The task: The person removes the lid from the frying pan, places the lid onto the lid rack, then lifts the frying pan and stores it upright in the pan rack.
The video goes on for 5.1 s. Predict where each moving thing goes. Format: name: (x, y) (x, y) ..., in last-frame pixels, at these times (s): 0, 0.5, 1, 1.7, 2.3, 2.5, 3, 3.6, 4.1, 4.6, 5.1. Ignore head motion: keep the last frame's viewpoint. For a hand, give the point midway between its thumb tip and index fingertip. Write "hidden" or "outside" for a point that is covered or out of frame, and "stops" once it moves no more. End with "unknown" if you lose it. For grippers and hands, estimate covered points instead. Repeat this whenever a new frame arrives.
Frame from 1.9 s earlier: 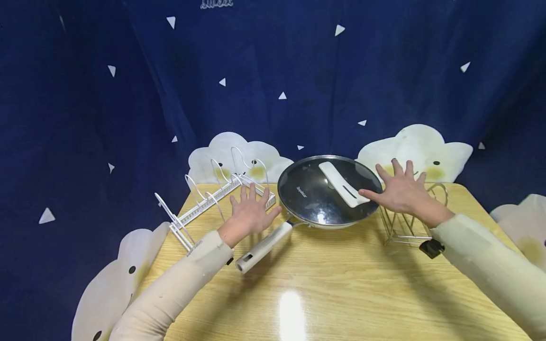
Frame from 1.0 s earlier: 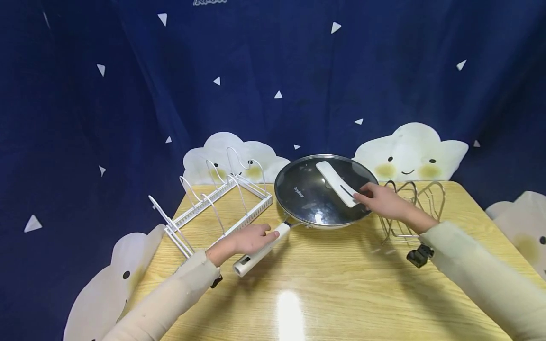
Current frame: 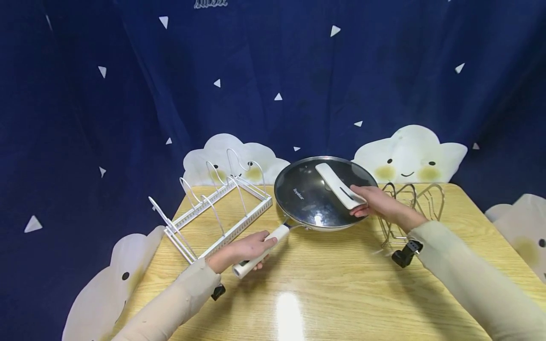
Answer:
glass lid with white handle: (326, 191) (326, 191) (327, 192) (327, 191) (327, 191) (327, 191) (329, 191) (330, 187) (333, 179) (356, 167) (393, 168)
left hand: (278, 242) (277, 243) (277, 244) (277, 243) (277, 244) (277, 243) (277, 243) (278, 242) (275, 232) (295, 207) (317, 196)
right hand: (352, 190) (346, 189) (342, 193) (339, 194) (339, 193) (339, 194) (340, 193) (341, 190) (347, 185) (369, 180) (398, 185)

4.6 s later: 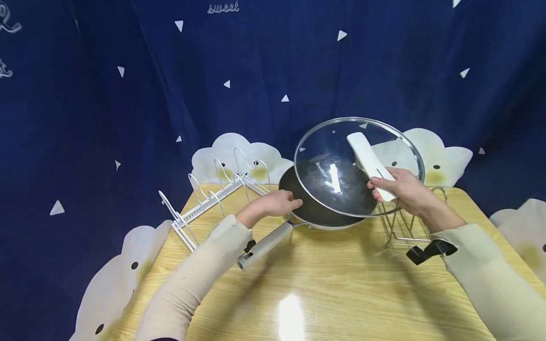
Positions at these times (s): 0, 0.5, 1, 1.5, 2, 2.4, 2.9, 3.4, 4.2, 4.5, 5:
glass lid with white handle: (359, 167) (394, 168) (424, 168) (451, 173) (470, 170) (478, 170) (478, 170) (480, 171) (484, 171) (478, 171) (474, 176)
left hand: (299, 205) (320, 195) (343, 197) (367, 202) (382, 206) (393, 214) (393, 217) (398, 214) (399, 222) stops
right hand: (372, 180) (400, 185) (424, 189) (443, 195) (468, 193) (476, 195) (475, 195) (477, 198) (476, 201) (472, 204) (464, 206)

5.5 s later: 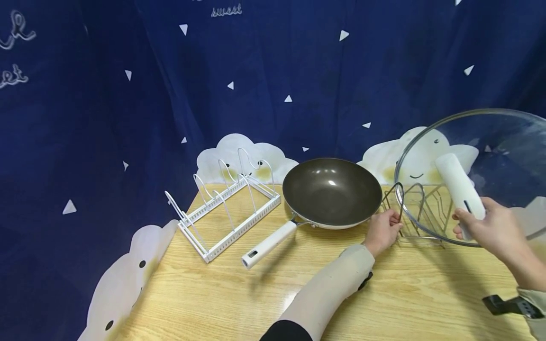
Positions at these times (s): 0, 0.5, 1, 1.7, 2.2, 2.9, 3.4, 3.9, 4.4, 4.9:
glass lid with white handle: (478, 178) (471, 180) (470, 183) stops
right hand: (463, 205) (459, 202) (454, 210) (448, 213) (444, 212) (444, 214) (442, 216) (442, 216) (444, 215) (446, 215)

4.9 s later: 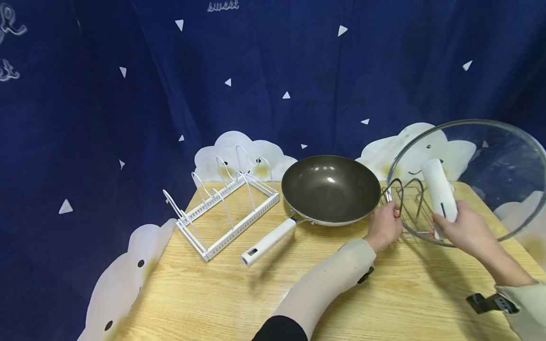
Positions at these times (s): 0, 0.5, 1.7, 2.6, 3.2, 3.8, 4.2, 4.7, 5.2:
left hand: (402, 214) (406, 204) (316, 206) (275, 231) (273, 245) (274, 248) (275, 248) (280, 254) (291, 263)
right hand: (445, 211) (452, 200) (381, 225) (330, 243) (307, 234) (287, 226) (286, 223) (288, 226) (294, 231)

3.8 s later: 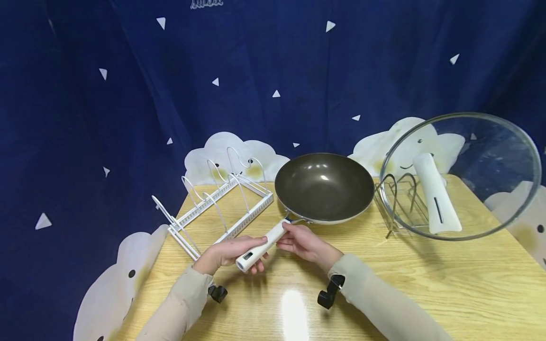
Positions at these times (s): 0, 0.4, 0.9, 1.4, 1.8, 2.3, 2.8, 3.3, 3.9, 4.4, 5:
left hand: (270, 250) (270, 251) (275, 256) (287, 265) (299, 269) (312, 271) (322, 273) (334, 270) (346, 269) (354, 270) (358, 265)
right hand: (282, 227) (281, 224) (283, 227) (289, 232) (295, 236) (303, 237) (308, 238) (315, 237) (320, 237) (324, 236) (326, 237)

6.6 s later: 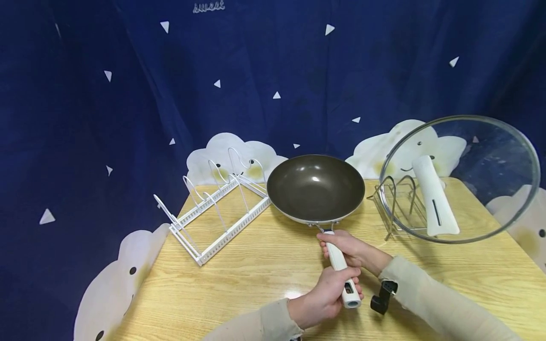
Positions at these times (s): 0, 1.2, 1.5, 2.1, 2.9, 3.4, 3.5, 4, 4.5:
dark frying pan with white handle: (317, 190) (319, 187) (321, 178) (324, 161) (333, 139) (327, 137) (328, 134) (321, 129) (305, 128)
left hand: (361, 271) (363, 282) (363, 284) (361, 280) (354, 262) (356, 262) (354, 263) (353, 263) (356, 258)
right hand: (321, 240) (323, 243) (324, 242) (323, 233) (324, 217) (324, 219) (322, 219) (321, 219) (318, 220)

